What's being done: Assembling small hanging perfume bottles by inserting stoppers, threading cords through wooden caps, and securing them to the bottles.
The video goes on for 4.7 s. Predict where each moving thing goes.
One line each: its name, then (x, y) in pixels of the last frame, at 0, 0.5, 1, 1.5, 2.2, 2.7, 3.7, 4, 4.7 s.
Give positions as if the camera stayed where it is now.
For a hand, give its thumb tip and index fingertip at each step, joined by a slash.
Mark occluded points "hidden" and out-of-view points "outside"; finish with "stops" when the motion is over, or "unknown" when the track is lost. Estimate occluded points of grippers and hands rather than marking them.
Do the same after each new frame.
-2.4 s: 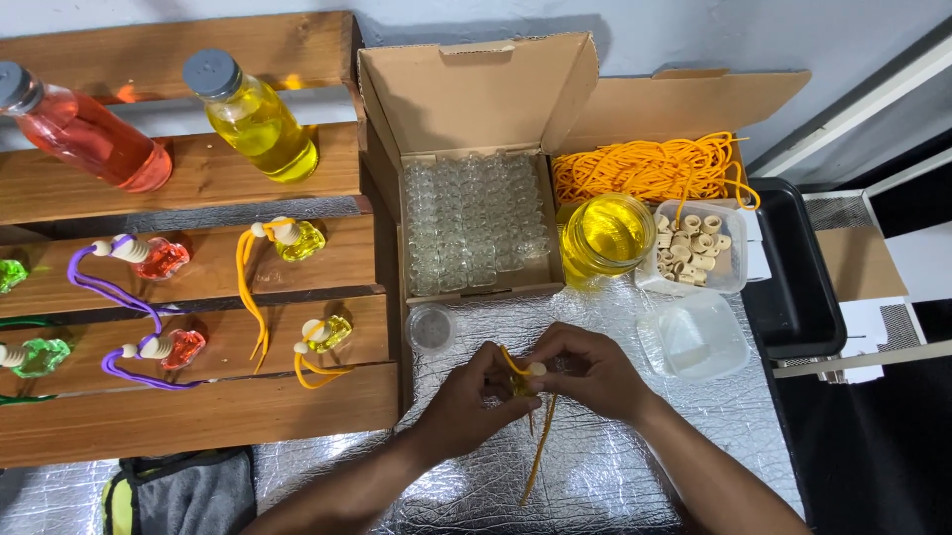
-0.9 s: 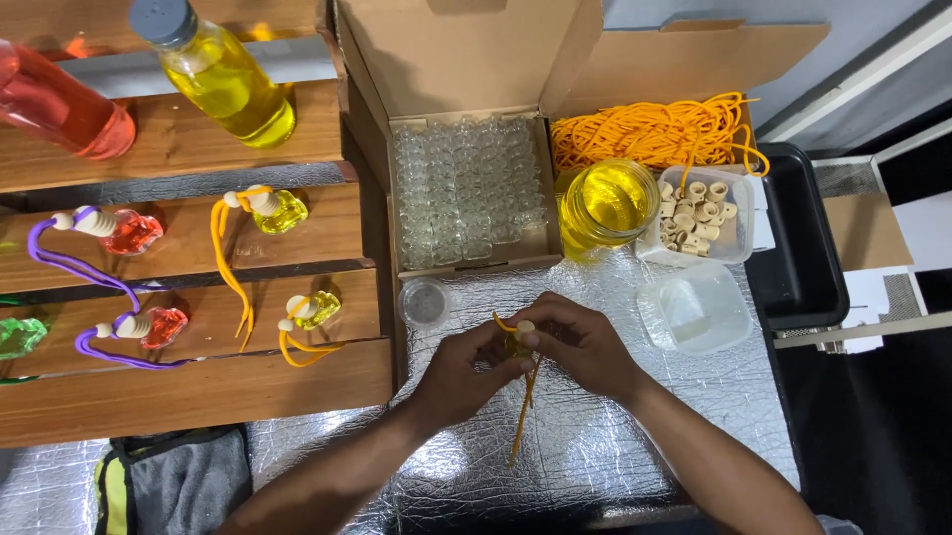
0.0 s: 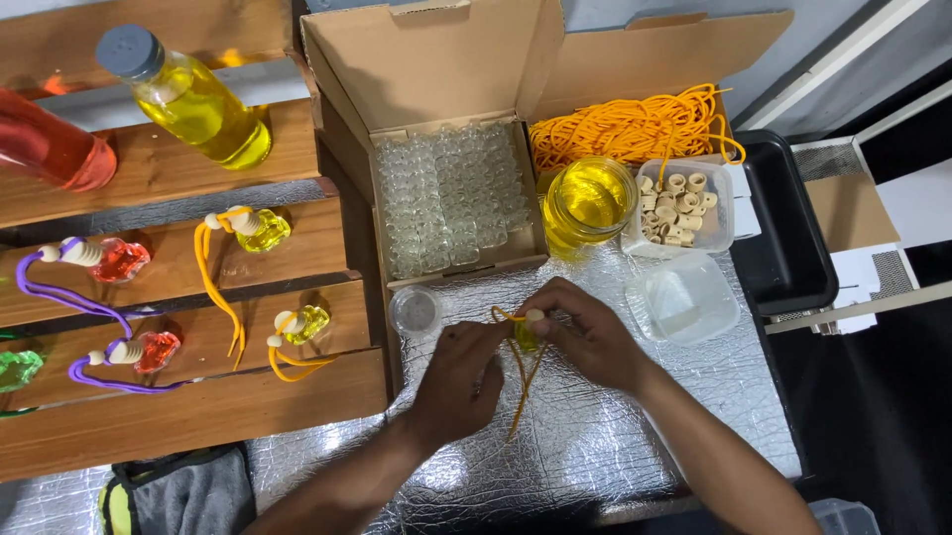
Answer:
orange cord piece: (525, 379) (541, 373) (549, 331) (547, 329) (506, 360) (504, 350) (509, 363) stops
left hand: (498, 360)/(518, 327) (488, 372)/(534, 371) (487, 375)/(526, 373) (480, 340)/(503, 329) (484, 335)/(495, 331) (497, 347)/(506, 342) (500, 348)/(505, 349) stops
right hand: (532, 323)/(517, 316) (536, 321)/(519, 301) (534, 399)/(535, 397) (526, 406)/(526, 397) (519, 372)/(522, 365) (514, 362)/(518, 355) (516, 359)/(508, 349) stops

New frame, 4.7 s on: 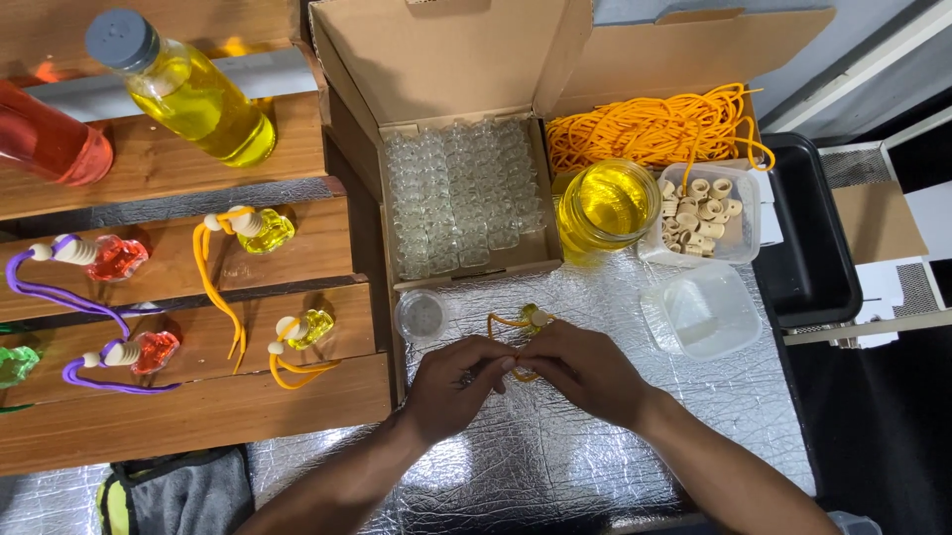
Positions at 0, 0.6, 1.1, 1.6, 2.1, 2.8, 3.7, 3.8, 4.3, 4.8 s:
orange cord piece: (522, 374) (520, 380) (521, 378) (526, 377) (526, 376) (543, 361) (535, 379) stops
right hand: (527, 363)/(517, 353) (528, 371)/(517, 357) (528, 365)/(525, 360) (532, 356)/(527, 349) (528, 366)/(524, 357) (585, 356)/(589, 352) (664, 216)/(657, 209) (663, 216)/(658, 210) (665, 220)/(656, 212) (660, 226)/(655, 222)

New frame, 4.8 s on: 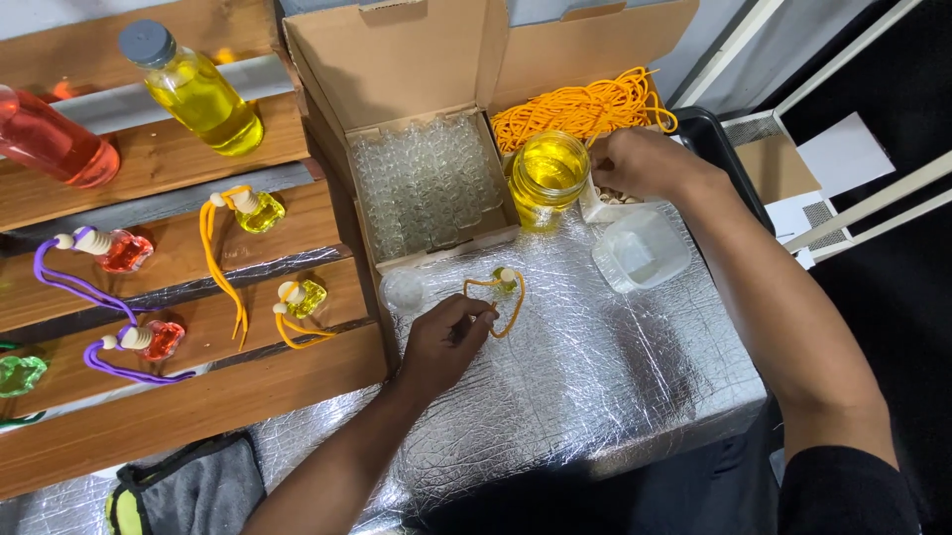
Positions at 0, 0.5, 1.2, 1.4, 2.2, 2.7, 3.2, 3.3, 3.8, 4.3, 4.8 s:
orange cord piece: (513, 318) (518, 314) (518, 307) (510, 311) (468, 282) (470, 285) (471, 281) (473, 279) (508, 305) (559, 297) (535, 345)
small wooden bead: hidden hidden (579, 251) (525, 293) (499, 307) (494, 305) (498, 305) (493, 309) (510, 303) (516, 302) hidden
left hand: (488, 312)/(493, 314) (491, 318)/(498, 316) (501, 329)/(502, 325) (495, 320)/(499, 316) (485, 312)/(496, 307) (488, 313)/(496, 307) (490, 314)/(496, 291) (492, 313)/(496, 292) (504, 312)/(504, 301) (514, 306)/(514, 300) (516, 308)/(522, 300)
right hand: (596, 179)/(592, 179) (604, 180)/(595, 180) (583, 270)/(581, 254) (525, 303)/(524, 285) (499, 324)/(499, 307) (497, 311)/(492, 300) (499, 306)/(498, 300) (497, 309)/(496, 302) (517, 298)/(512, 292) (614, 286)/(611, 286) (566, 351)/(557, 350)

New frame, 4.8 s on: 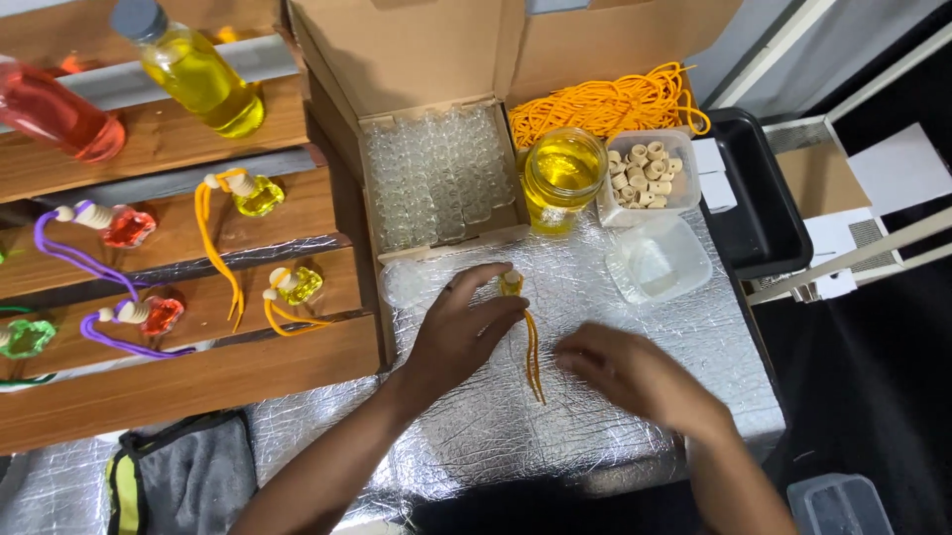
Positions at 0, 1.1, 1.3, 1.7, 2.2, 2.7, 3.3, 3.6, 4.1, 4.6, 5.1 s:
small yellow perfume bottle with wooden cap: (510, 284) (520, 288) (518, 286) (522, 277) (518, 277) (531, 287) (534, 290) (531, 293) (537, 293) (541, 290) (539, 299)
orange cord piece: (533, 354) (555, 366) (557, 362) (560, 352) (537, 346) (542, 357) (507, 346) (483, 357) (482, 362) (485, 358) (481, 370)
left hand: (516, 313)/(523, 305) (534, 311)/(530, 310) (534, 306)/(532, 303) (526, 288)/(526, 288) (515, 288)/(520, 276) (517, 301)/(525, 293) (520, 284)/(526, 302) (512, 289)/(517, 304) (518, 289)/(524, 297) (520, 291)/(528, 290) (522, 301)/(528, 307)
right hand: (563, 364)/(555, 361) (542, 324)/(537, 340) (544, 321)/(541, 341) (553, 330)/(548, 350) (539, 303)/(536, 329) (538, 300)/(522, 266) (536, 304)/(534, 287) (533, 304)/(526, 287) (537, 303)/(538, 289) (543, 302)/(537, 289) (543, 312)/(530, 300)

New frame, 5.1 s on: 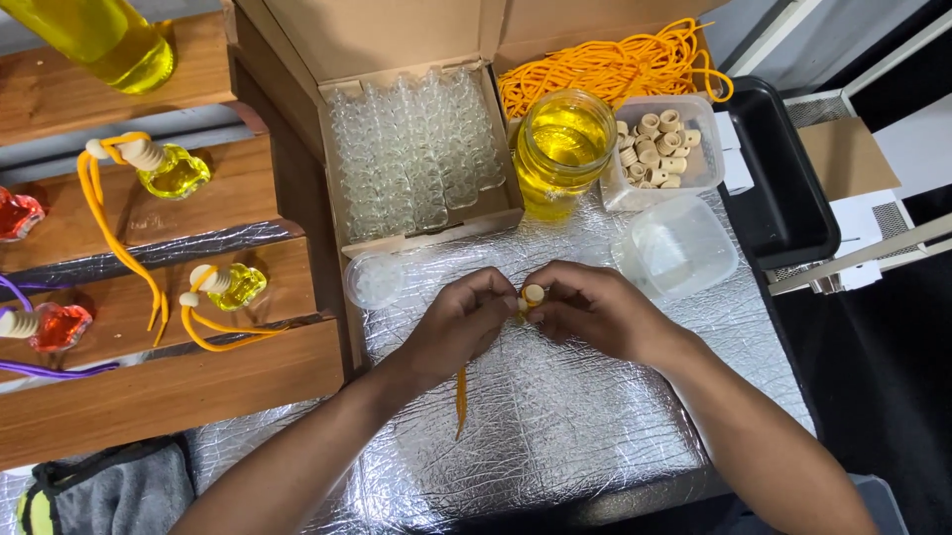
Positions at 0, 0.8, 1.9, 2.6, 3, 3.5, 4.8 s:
small yellow perfume bottle with wooden cap: (531, 299) (534, 294) (532, 290) (529, 287) (529, 289) (530, 287) (510, 269)
orange cord piece: (461, 386) (477, 383) (475, 389) (494, 366) (456, 388) (458, 382) (473, 277)
left hand: (510, 302)/(518, 309) (496, 287)/(507, 294) (518, 298)/(518, 300) (509, 293)/(520, 298) (507, 298)/(516, 296) (508, 296)/(515, 294) (492, 278)/(489, 259)
right hand: (536, 315)/(520, 302) (537, 305)/(523, 288) (526, 303)/(509, 283) (534, 301)/(524, 282) (531, 303)/(518, 283) (530, 300)/(520, 278) (523, 277)/(514, 253)

